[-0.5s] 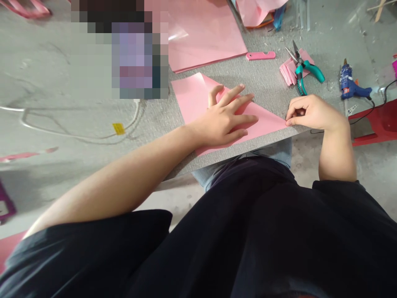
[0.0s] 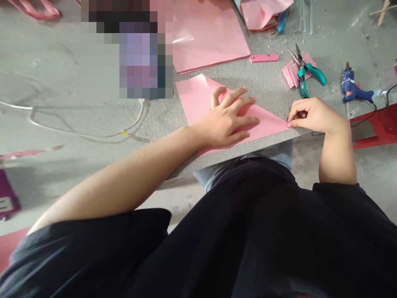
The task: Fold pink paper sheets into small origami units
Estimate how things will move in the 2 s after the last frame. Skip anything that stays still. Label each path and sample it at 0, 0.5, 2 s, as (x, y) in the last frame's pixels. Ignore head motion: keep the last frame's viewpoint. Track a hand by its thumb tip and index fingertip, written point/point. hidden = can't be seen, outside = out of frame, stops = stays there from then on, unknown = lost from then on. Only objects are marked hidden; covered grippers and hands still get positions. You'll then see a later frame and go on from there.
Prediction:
left hand: (248, 133)/(255, 124) (248, 135)/(260, 123) (252, 134)/(253, 132)
right hand: (280, 127)/(290, 127) (270, 122)/(288, 122) (241, 98)/(252, 88)

